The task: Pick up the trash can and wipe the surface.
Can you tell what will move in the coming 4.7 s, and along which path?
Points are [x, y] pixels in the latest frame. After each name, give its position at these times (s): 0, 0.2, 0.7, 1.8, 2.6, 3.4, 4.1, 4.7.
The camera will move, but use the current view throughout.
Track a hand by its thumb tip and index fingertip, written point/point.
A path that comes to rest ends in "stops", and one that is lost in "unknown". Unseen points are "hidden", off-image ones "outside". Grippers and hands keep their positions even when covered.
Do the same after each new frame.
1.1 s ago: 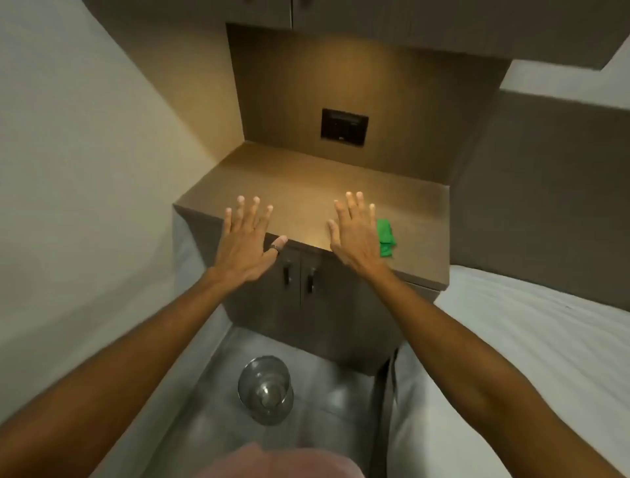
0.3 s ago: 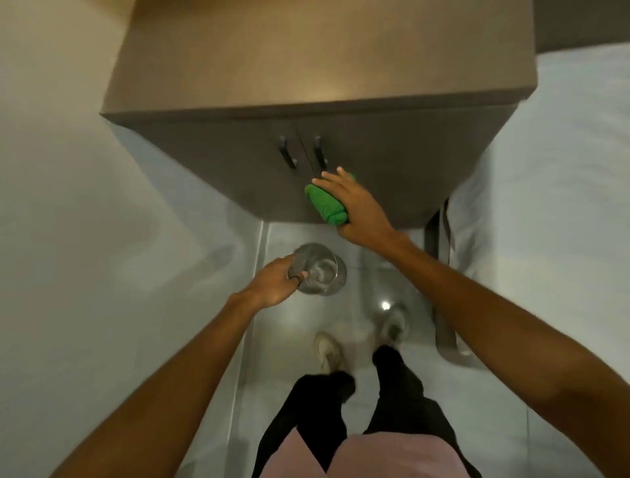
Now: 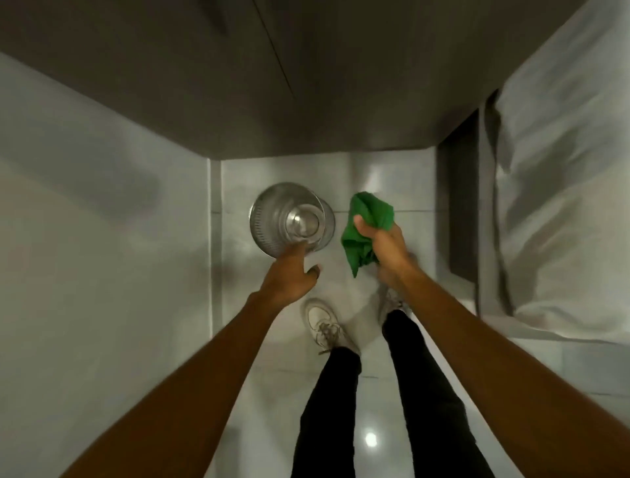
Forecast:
green cloth: [365, 231] [365, 238] [361, 242] [336, 200] [287, 208] [345, 215] [293, 227] [302, 235]
perforated steel trash can: [291, 221] [292, 220] [308, 211] [296, 210] [303, 212] [305, 244] [320, 227] [317, 235]
left hand: [322, 269]/[310, 242] [326, 259]/[313, 236] [303, 237]/[296, 222] [292, 240]/[284, 230] [296, 246]/[285, 226] [295, 271]/[290, 254] [306, 269]/[301, 253] [304, 282]/[301, 272]
right hand: [352, 221]/[361, 213] [360, 227]/[359, 226] [359, 232]/[364, 221] [320, 199]/[319, 186] [266, 220]/[259, 207] [332, 205]/[338, 196] [273, 240]/[271, 223] [286, 251]/[284, 232]

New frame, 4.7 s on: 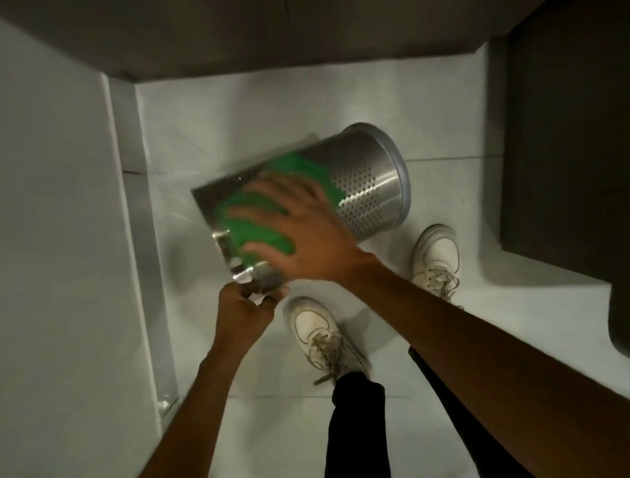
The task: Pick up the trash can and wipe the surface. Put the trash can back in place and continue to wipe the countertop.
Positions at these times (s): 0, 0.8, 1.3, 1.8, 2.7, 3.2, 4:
green cloth: [279, 204] [369, 168] [346, 181] [379, 215] [301, 190] [408, 124] hidden
perforated steel trash can: [307, 202] [295, 214] [316, 226] [306, 263] [316, 207] [239, 165] hidden
left hand: [287, 289]/[281, 273] [283, 243]/[266, 217] [297, 295]/[286, 268] [258, 269]/[253, 246] [284, 266]/[281, 244] [297, 238]/[295, 229] unknown
right hand: [248, 238]/[242, 200] [325, 165]/[336, 145] [316, 157]/[320, 142] [343, 192]/[354, 179] [246, 221]/[266, 165] [471, 52]/[422, 58] unknown

